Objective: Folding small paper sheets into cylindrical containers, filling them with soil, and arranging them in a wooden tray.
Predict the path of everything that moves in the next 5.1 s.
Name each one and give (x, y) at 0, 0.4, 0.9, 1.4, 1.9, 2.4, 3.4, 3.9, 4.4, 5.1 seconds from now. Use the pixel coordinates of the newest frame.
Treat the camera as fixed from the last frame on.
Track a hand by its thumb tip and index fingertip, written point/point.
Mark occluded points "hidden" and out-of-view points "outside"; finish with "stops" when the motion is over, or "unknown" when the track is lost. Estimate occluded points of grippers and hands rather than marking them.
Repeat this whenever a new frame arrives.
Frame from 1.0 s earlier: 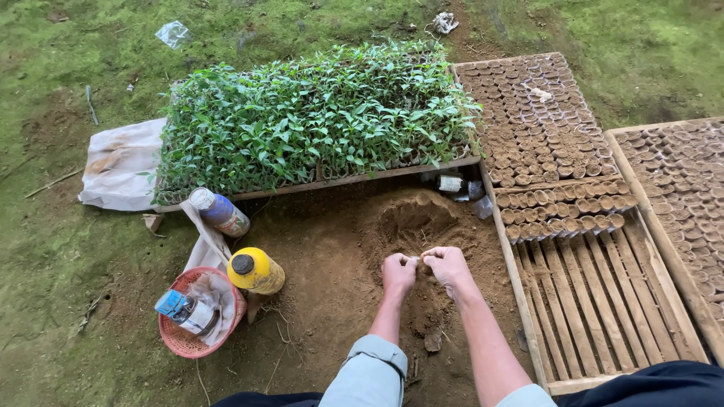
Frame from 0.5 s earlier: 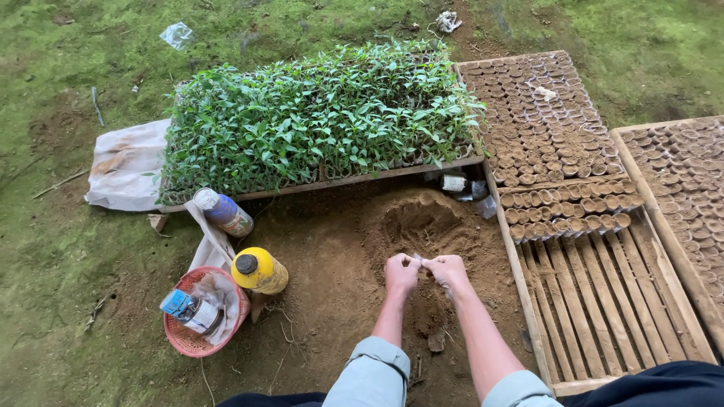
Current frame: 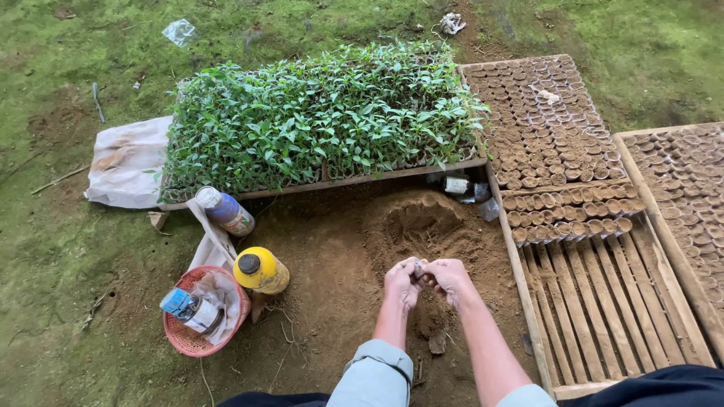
small paper cylinder container: (419, 270) (418, 269) (419, 266) (420, 263) (421, 262) (422, 261) (417, 262) (414, 250) stops
left hand: (410, 262)/(413, 257) (406, 262)/(410, 256) (407, 261)/(411, 254) (405, 259)/(412, 252) (407, 257)/(413, 250) (408, 256)/(415, 249) (412, 255)/(415, 249) (403, 247)/(413, 239) (397, 242)/(409, 237) (401, 240)/(409, 236)
right hand: (422, 266)/(426, 271) (421, 271)/(427, 269) (425, 265)/(432, 266) (423, 253)/(430, 260) (432, 254)/(426, 249) (434, 255)/(425, 248) (417, 255)/(418, 255) (424, 276)/(430, 259) (433, 263)/(435, 259) (419, 239)/(410, 234)

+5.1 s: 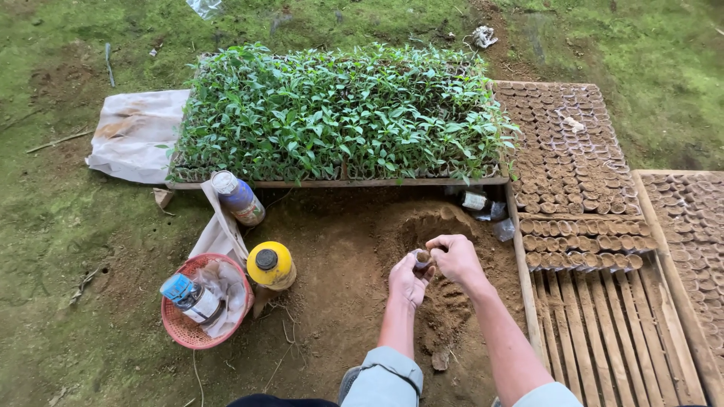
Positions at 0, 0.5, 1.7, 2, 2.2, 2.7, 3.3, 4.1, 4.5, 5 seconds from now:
right hand: (432, 257)/(423, 250) (426, 257)/(428, 250) (424, 289)/(418, 282) (431, 272)/(434, 265) (435, 251)/(432, 245) (430, 251)/(425, 243) (433, 265)/(420, 250) (429, 285)/(428, 278) (427, 253)/(424, 246) (424, 253)/(432, 248)

